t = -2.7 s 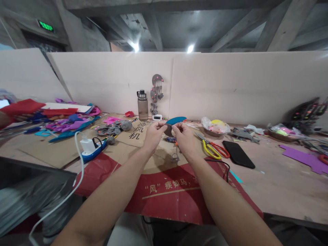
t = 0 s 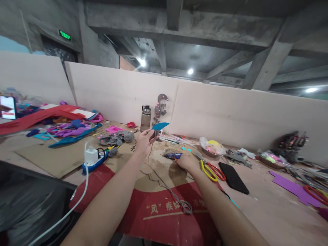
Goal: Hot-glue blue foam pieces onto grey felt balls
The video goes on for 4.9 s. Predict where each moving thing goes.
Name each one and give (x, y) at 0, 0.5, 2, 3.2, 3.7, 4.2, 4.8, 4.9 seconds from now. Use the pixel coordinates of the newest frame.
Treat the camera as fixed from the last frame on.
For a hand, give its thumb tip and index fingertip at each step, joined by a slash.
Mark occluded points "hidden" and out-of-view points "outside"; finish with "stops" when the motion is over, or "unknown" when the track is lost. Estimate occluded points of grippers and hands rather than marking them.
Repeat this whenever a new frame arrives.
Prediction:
grey felt ball with blue foam piece: (158, 129) (152, 130) (167, 139) (165, 139) (164, 137) (162, 136) (165, 136) (168, 137)
blue hot glue gun: (174, 156) (184, 145) (178, 147) (176, 147) (177, 146) (177, 146) (178, 151) (180, 154)
left hand: (154, 130)/(153, 130) (149, 133)/(150, 132) (165, 140)/(162, 140) (163, 139)/(161, 139) (162, 138)/(160, 138) (160, 137)/(159, 138) (162, 138)/(161, 138) (165, 139)/(163, 139)
right hand: (176, 162)/(177, 162) (180, 154)/(180, 150) (175, 152)/(175, 147) (173, 153)/(174, 148) (175, 153)/(175, 148) (175, 153)/(176, 148) (178, 158)/(178, 159) (180, 159)/(183, 160)

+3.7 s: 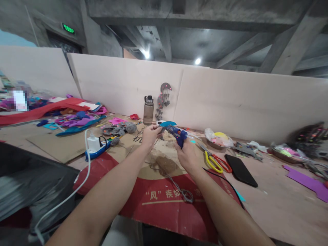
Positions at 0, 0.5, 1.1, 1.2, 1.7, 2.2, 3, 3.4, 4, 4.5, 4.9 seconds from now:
grey felt ball with blue foam piece: (166, 126) (164, 125) (167, 126) (170, 126) (175, 129) (178, 131) (178, 132) stops
blue hot glue gun: (178, 135) (179, 134) (181, 141) (183, 145) (181, 145) (178, 147) stops
left hand: (164, 127)/(162, 128) (162, 126)/(161, 127) (164, 127)/(163, 128) (166, 128)/(165, 128) (170, 131)/(170, 130) (173, 131)/(172, 131) (171, 132)/(171, 132) (171, 132)/(172, 132) (173, 132)/(170, 133) (172, 131)/(169, 132) (177, 135)/(175, 134)
right hand: (177, 143)/(177, 138) (177, 142)/(178, 137) (180, 149)/(181, 150) (183, 149)/(186, 150) (172, 136)/(177, 136) (181, 135)/(180, 137) (183, 135)/(182, 139) stops

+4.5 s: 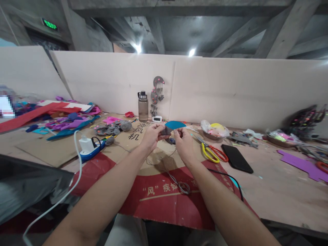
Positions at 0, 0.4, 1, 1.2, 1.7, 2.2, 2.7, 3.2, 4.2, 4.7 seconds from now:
grey felt ball with blue foam piece: (172, 127) (174, 127) (170, 126) (168, 127) (169, 127) (159, 122) (147, 122) (146, 121) (158, 125) (158, 120)
blue hot glue gun: (172, 141) (172, 141) (172, 141) (172, 141) (172, 141) (172, 141) (172, 141) (172, 141) (181, 137) (180, 134)
grey string: (175, 180) (174, 181) (175, 180) (175, 180) (175, 180) (174, 180) (175, 179) (140, 178) (137, 181) (136, 181)
left hand: (166, 126)/(164, 127) (171, 130)/(169, 128) (171, 132)/(171, 134) (171, 132)/(170, 133) (171, 131)/(171, 132) (160, 124)/(158, 124) (147, 123)/(148, 123) (146, 123)/(145, 123) (160, 128)/(157, 128) (160, 123)/(157, 124)
right hand: (175, 130)/(176, 133) (177, 129)/(176, 133) (175, 132)/(174, 132) (176, 131)/(175, 132) (177, 132)/(176, 134) (170, 135)/(168, 138) (155, 154)/(154, 157) (149, 164)/(150, 167) (183, 145)/(184, 140) unknown

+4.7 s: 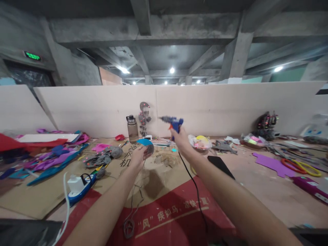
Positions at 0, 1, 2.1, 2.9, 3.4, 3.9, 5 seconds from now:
blue hot glue gun: (169, 155) (167, 151) (165, 152) (165, 151) (167, 150) (169, 150) (175, 159)
left hand: (149, 147)/(147, 148) (152, 149)/(151, 152) (153, 151)/(152, 153) (152, 149)/(150, 151) stops

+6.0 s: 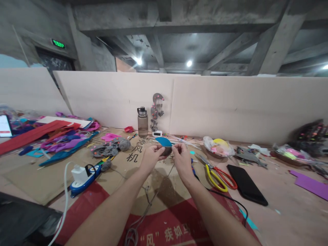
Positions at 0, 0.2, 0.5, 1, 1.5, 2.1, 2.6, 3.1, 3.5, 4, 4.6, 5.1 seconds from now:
grey string: (146, 211) (146, 211) (147, 211) (148, 210) (149, 209) (151, 206) (150, 206) (149, 207) (149, 208) (148, 211) (146, 215) (146, 214)
left hand: (166, 148)/(164, 150) (165, 147)/(163, 149) (165, 147)/(162, 149) (165, 147)/(161, 148) (163, 147)/(160, 149) (163, 148)/(161, 148) (161, 148)/(162, 147) (162, 147)/(163, 147) (162, 146)/(163, 146) (164, 146)/(162, 147) (171, 154)/(166, 149) (170, 152)/(166, 149)

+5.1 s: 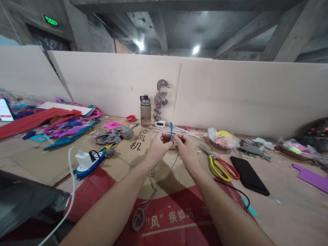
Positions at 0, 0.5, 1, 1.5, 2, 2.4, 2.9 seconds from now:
left hand: (176, 141)/(171, 138) (173, 140)/(171, 137) (172, 136)/(169, 136) (169, 136)/(168, 134) stops

